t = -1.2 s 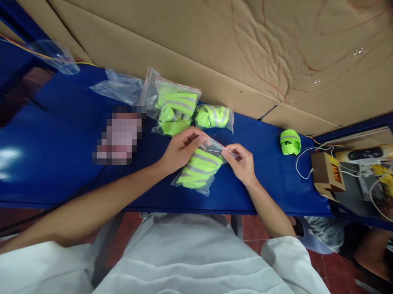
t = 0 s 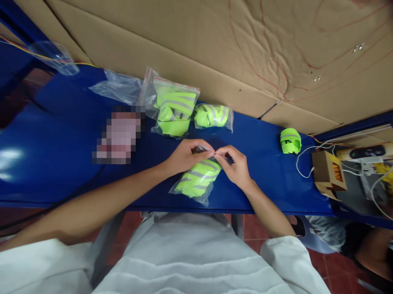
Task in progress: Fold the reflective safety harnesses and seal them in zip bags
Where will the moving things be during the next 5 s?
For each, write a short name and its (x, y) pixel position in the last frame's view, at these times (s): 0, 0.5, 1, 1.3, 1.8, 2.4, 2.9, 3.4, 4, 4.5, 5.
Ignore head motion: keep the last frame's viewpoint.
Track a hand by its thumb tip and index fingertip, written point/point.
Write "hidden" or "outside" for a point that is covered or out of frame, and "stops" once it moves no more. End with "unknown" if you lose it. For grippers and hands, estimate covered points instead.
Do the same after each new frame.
clear zip bag containing a folded harness: (198, 176) (198, 174) (196, 173) (198, 172) (201, 175) (204, 180) (205, 180) (205, 181) stops
left hand: (215, 154)/(213, 154) (213, 148)/(214, 150) (212, 151)/(211, 151) (209, 148)/(212, 149) (209, 147)/(210, 154) (215, 158)/(216, 148) (215, 155)/(211, 154) (215, 155)/(210, 156) (217, 157)/(213, 158) stops
right hand: (215, 156)/(215, 156) (217, 154)/(218, 154) (215, 156)/(217, 156) (220, 156)/(220, 154) (223, 156)/(222, 153) (217, 157)/(217, 155) (217, 158)/(217, 158) (217, 157)/(217, 161) stops

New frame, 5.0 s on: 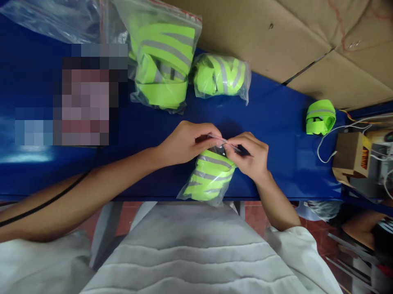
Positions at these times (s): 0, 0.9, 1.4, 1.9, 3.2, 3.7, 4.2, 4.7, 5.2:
clear zip bag containing a folded harness: (209, 174) (209, 169) (210, 167) (210, 172) (209, 175) (209, 174) (210, 168) (209, 154) (235, 125)
left hand: (224, 143)/(221, 143) (223, 135)/(224, 131) (221, 131)/(217, 133) (220, 137)/(218, 139) (220, 143)/(219, 143) (220, 141)/(219, 142) (218, 132)/(221, 134) (211, 118)/(222, 104) (122, 24)/outside
right hand: (225, 145)/(225, 148) (227, 143)/(226, 140) (230, 141)/(226, 140) (224, 143)/(225, 145) (223, 146)/(224, 147) (223, 148)/(223, 145) (235, 149)/(233, 147) (240, 140)/(240, 139) (269, 114)/(270, 118)

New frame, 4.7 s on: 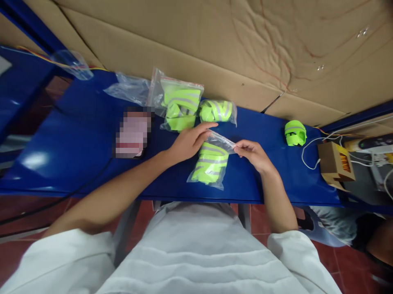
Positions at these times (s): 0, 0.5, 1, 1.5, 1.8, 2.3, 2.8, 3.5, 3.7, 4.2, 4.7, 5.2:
clear zip bag containing a folded harness: (211, 162) (229, 141) (229, 140) (229, 140) (254, 127) stops
empty clear zip bag: (130, 88) (130, 88) (128, 84) (117, 23) (227, 108) (224, 122) (231, 126) (255, 126) stops
neon reflective harness with black buckle: (295, 133) (295, 133) (295, 133) (295, 133) (295, 133) (295, 133) (296, 128) (277, 124) (228, 145) (213, 153) (207, 146) (204, 142)
left hand: (211, 135)/(218, 126) (166, 94)/(154, 74) (148, 88)/(143, 90) (117, 22)/outside (208, 107)/(188, 89) (206, 124)/(191, 109) (230, 160)/(239, 144) (233, 162)/(247, 139) (221, 166)/(227, 136) (205, 134)/(201, 119) (218, 161)/(217, 142) (216, 170)/(222, 168)
right hand: (233, 149)/(233, 150) (251, 131)/(253, 134) (252, 132)/(252, 134) (248, 133)/(252, 130) (254, 137)/(240, 131) (266, 126)/(273, 117) (290, 132)/(302, 127) (296, 126)/(286, 116) (240, 133)/(226, 133) (230, 140)/(231, 131) (218, 159)/(221, 135) (221, 156)/(226, 143)

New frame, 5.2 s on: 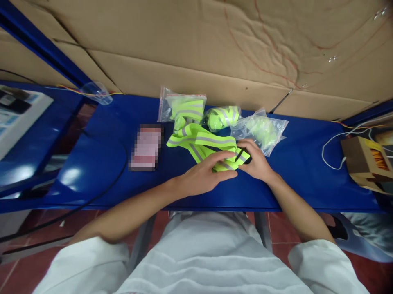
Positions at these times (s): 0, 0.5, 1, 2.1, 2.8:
neon reflective harness with black buckle: (212, 149) (216, 153) (219, 148) (224, 145) (221, 146)
left hand: (226, 177)/(232, 175) (227, 169)/(226, 159) (214, 158)/(215, 165) (216, 158)/(218, 160) (225, 170)/(228, 162)
right hand: (231, 163)/(234, 149) (233, 166)/(233, 150) (230, 177)/(228, 155) (257, 153)/(249, 158) (238, 163)/(230, 157)

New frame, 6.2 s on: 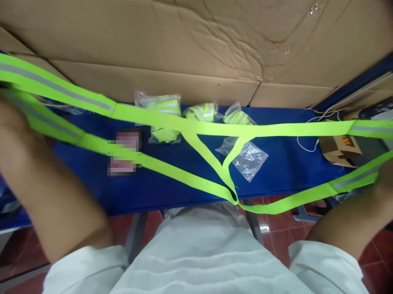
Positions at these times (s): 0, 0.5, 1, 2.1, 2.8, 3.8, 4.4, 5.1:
neon reflective harness with black buckle: (212, 159) (211, 171) (209, 171) (216, 148) (206, 138) (210, 134) (209, 140) (210, 138)

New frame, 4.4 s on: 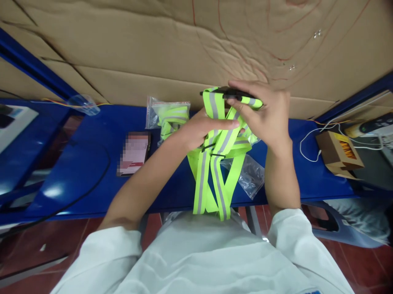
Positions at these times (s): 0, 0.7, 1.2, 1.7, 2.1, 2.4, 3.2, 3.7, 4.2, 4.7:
neon reflective harness with black buckle: (220, 145) (221, 144) (216, 144) (217, 148) (221, 142) (220, 136) (214, 144) (222, 127) (219, 135) (212, 139)
left hand: (241, 125)/(243, 109) (237, 139)/(236, 135) (231, 140)/(236, 124) (231, 140)/(232, 127) (238, 142)/(238, 134) (240, 145)/(238, 136) (236, 135)/(228, 134) (241, 138)/(237, 136) (245, 145)/(241, 147) (234, 136)/(227, 148)
right hand: (231, 100)/(225, 85) (237, 93)/(240, 112) (229, 89)/(225, 96) (214, 127)/(209, 94) (222, 100)/(228, 113) (231, 89)/(235, 110) (214, 123)/(211, 108) (239, 85)/(240, 100) (224, 93)/(219, 103) (213, 135)/(211, 108)

